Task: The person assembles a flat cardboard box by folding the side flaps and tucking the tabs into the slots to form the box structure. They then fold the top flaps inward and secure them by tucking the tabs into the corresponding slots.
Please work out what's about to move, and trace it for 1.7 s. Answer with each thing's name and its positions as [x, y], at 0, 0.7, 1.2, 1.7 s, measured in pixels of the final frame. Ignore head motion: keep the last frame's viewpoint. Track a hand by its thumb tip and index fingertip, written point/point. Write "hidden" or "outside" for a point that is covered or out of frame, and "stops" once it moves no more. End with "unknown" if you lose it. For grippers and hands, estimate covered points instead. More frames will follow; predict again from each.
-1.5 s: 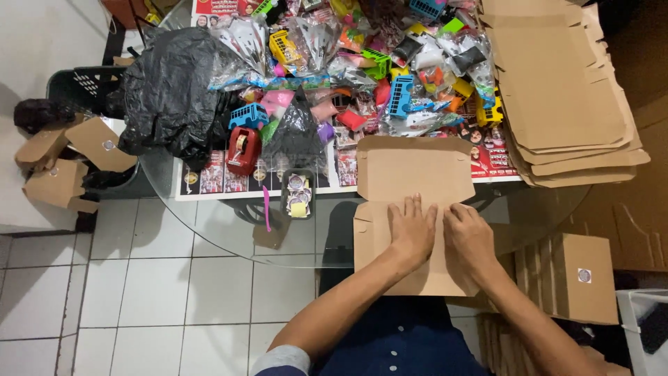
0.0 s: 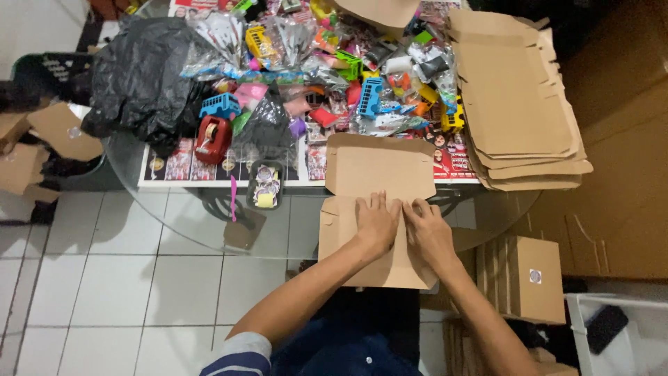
left hand: [385, 236]/[396, 201] [396, 222]/[399, 212] [309, 202]/[302, 191] [336, 208]/[325, 196]
right hand: [409, 221]/[403, 207] [414, 227]/[410, 214] [439, 210]/[444, 198] [423, 218]/[436, 199]

